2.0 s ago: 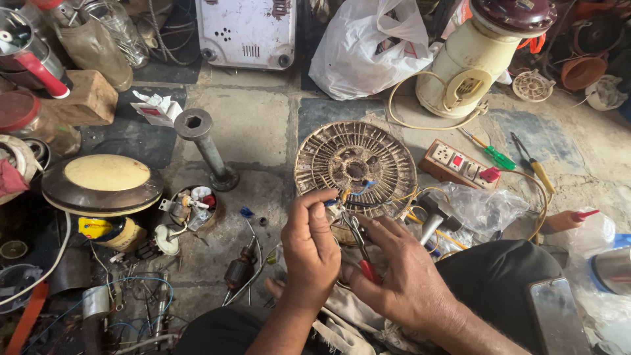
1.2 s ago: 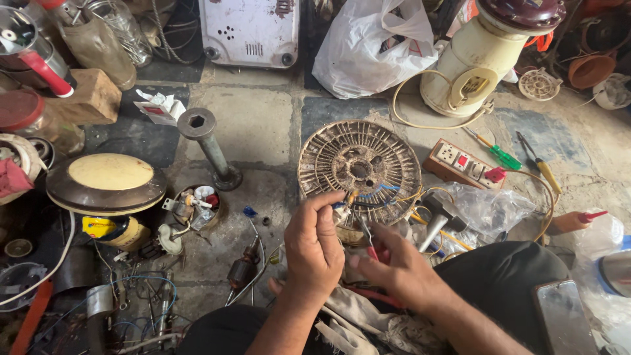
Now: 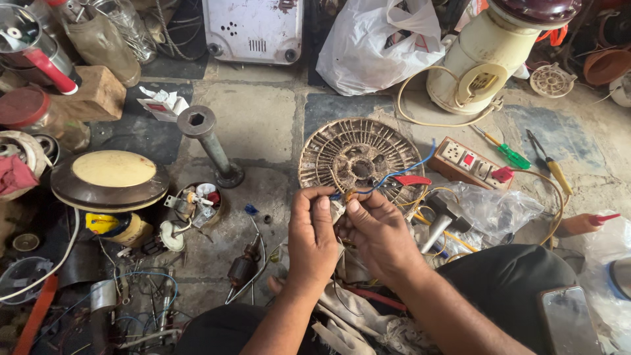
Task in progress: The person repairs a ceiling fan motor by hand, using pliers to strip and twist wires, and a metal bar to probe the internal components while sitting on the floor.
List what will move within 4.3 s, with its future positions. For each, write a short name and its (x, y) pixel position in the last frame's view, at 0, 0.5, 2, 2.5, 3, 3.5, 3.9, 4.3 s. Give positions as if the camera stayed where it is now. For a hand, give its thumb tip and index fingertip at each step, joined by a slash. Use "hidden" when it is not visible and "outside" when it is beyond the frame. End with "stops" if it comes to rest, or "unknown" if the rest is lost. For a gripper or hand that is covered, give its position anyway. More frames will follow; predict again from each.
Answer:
red-handled wire stripper pliers: (389, 183) (389, 183) (389, 183) (389, 183) (389, 183) (389, 183) (389, 183) (382, 213)
small white and blue rotary switch: (337, 199) (338, 198) (322, 196) (334, 195) (343, 201) (348, 205) (339, 195) (335, 195)
short blue wire: (399, 173) (448, 209) (436, 225) (363, 235) (370, 262) (377, 277) (366, 278) (371, 268)
left hand: (324, 200)/(330, 192) (330, 200)/(327, 190) (322, 201)/(318, 185) (332, 202)/(333, 183) (344, 208)/(342, 190) (348, 210)/(349, 195) (336, 201)/(340, 185) (332, 198)/(333, 182)
right hand: (352, 205)/(348, 199) (343, 210)/(350, 204) (351, 218)/(344, 211) (391, 222)/(386, 202) (357, 203)/(353, 193) (359, 198)/(351, 202) (376, 189)/(372, 176) (381, 242)/(398, 169)

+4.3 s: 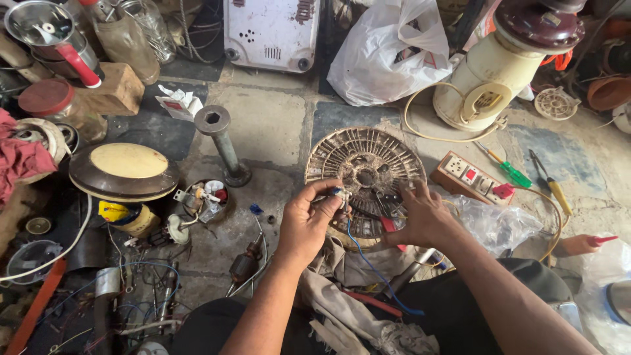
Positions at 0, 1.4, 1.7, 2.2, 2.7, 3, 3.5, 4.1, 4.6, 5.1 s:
red-handled wire stripper pliers: (385, 211) (370, 221) (376, 222) (391, 193) stops
small white and blue rotary switch: (341, 195) (341, 199) (346, 203) (340, 195) (336, 193) (346, 188) (355, 196) (351, 202) (348, 200) (345, 196)
short blue wire: (372, 266) (371, 268) (375, 263) (367, 270) (389, 278) (351, 272) (321, 283) (310, 284) (310, 291) (312, 290)
left hand: (338, 198)/(340, 183) (344, 205)/(346, 190) (348, 210)/(352, 196) (340, 203)/(342, 185) (339, 199)/(337, 182) (357, 218)/(348, 176) (348, 210)/(353, 187) (342, 211)/(350, 196) (341, 207)/(346, 192) (335, 201)/(337, 189)
right hand: (382, 245)/(403, 176) (382, 248)/(385, 181) (381, 253)/(380, 198) (380, 212)/(400, 173) (351, 216)/(348, 216) (359, 202)/(353, 205) (370, 207)/(370, 205) (368, 207)/(365, 219) (363, 218)/(365, 212) (362, 212)/(366, 209)

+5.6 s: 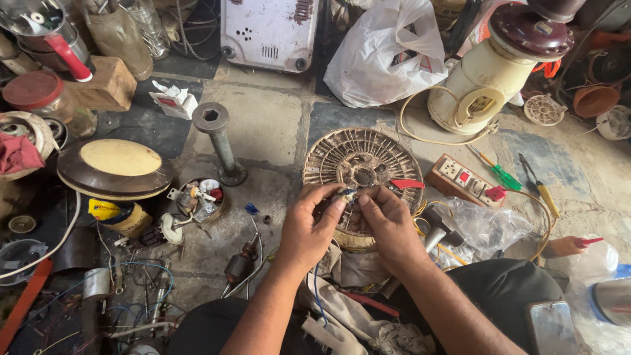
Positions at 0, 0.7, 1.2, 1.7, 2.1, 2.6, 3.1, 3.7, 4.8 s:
red-handled wire stripper pliers: (389, 186) (389, 186) (389, 186) (389, 186) (389, 186) (389, 186) (389, 186) (389, 186) (382, 197)
small white and blue rotary switch: (346, 194) (307, 176) (329, 175) (332, 168) stops
short blue wire: (317, 286) (320, 273) (378, 210) (374, 219) (375, 202) (366, 192) (359, 200) (345, 165) (324, 235)
left hand: (341, 201)/(342, 185) (305, 183)/(305, 174) (329, 178)/(319, 176) (376, 214)/(376, 206) (362, 213)/(362, 207) (347, 201)/(358, 185) (355, 205)/(349, 188) (321, 183)/(325, 177) (326, 183)/(329, 180)
right hand: (363, 197)/(355, 200) (356, 228)/(353, 229) (419, 195)/(417, 197) (385, 210)/(380, 209) (401, 188)/(397, 187) (405, 177)/(403, 178) (383, 183)/(373, 184) (489, 175)/(491, 161) (383, 228)/(394, 174)

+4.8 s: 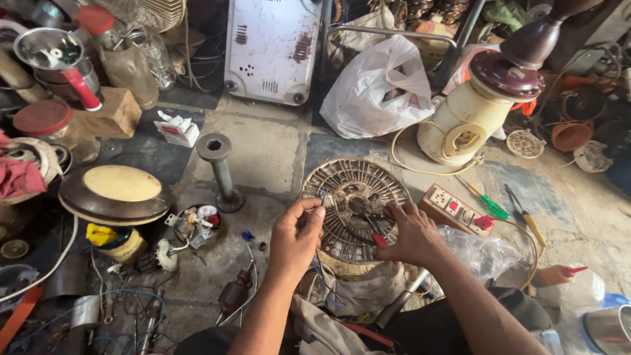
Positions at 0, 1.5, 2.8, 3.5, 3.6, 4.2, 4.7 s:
red-handled wire stripper pliers: (376, 225) (368, 244) (496, 299) (552, 353) (510, 301) (399, 217) (381, 215)
short blue wire: (319, 262) (336, 278) (345, 288) (421, 322) (395, 299) (367, 203) (343, 223)
left hand: (323, 211)/(325, 208) (337, 219)/(338, 219) (301, 275)/(265, 262) (409, 331)/(402, 306) (390, 302)/(387, 293) (363, 212)/(363, 208) (358, 212)/(358, 208)
right hand: (377, 255)/(387, 202) (371, 259)/(360, 190) (428, 269)/(407, 256) (446, 286)/(417, 277) (438, 270)/(412, 257) (380, 244)/(388, 194) (378, 245)/(382, 195)

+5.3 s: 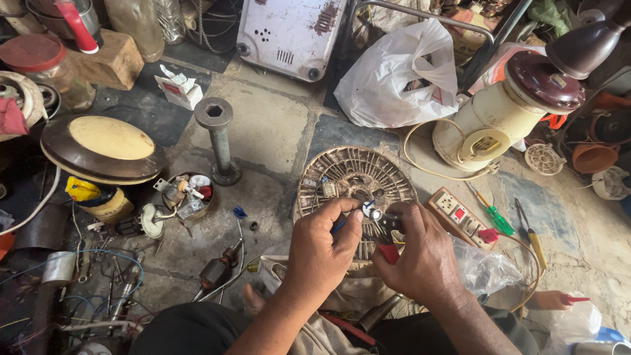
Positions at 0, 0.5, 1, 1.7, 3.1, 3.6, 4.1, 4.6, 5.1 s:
red-handled wire stripper pliers: (384, 229) (391, 233) (559, 218) (375, 230) hidden hidden hidden hidden (372, 227)
short blue wire: (340, 223) (353, 217) (322, 229) (347, 260) hidden hidden hidden hidden hidden
long red-orange hacksaw blade: (5, 244) (5, 244) (5, 244) (5, 244) (5, 244) (5, 244) (16, 247) outside (405, 256)
left hand: (360, 214)/(360, 211) (368, 218)/(363, 211) (338, 219)/(344, 213) (344, 215)/(341, 216) (340, 242)/(343, 219) (208, 275)/(208, 251) outside outside (324, 288)/(327, 256)
right hand: (378, 249)/(393, 211) (378, 250)/(392, 215) (547, 195)/(534, 192) (369, 220)/(391, 188) unknown

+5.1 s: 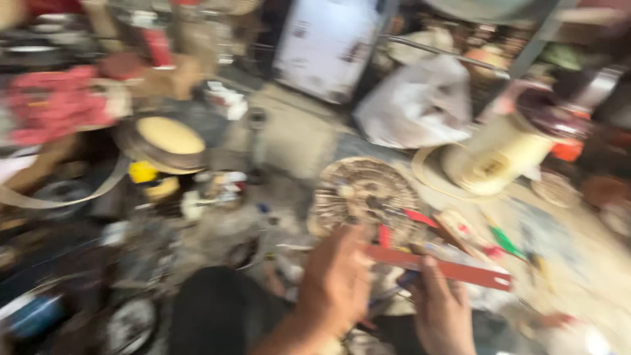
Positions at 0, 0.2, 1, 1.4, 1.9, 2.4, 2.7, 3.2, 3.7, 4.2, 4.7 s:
short blue wire: hidden (406, 333) (375, 256) (380, 256) (378, 265) (368, 250) (357, 263) stops
long red-orange hacksaw blade: (434, 267) (412, 284) (488, 320) (484, 176) (460, 165) (492, 160) (494, 181) (487, 181) (496, 167) (482, 154) (458, 171)
left hand: (367, 255)/(371, 232) (391, 251)/(395, 248) (389, 211)/(399, 208) (394, 214)/(407, 209) (389, 210)/(401, 204) (387, 209)/(397, 205) (388, 210)/(394, 207) (392, 216)/(402, 214) (388, 213)/(398, 207) stops
right hand: (428, 266)/(417, 255) (413, 281)/(395, 274) (503, 312)/(493, 309) (413, 202)/(411, 200) (411, 194)/(413, 190) (425, 193)/(426, 193) (416, 206)/(420, 202) (418, 206)/(422, 202) (423, 192)/(424, 191) (415, 189)/(418, 186) (413, 197)/(418, 196)

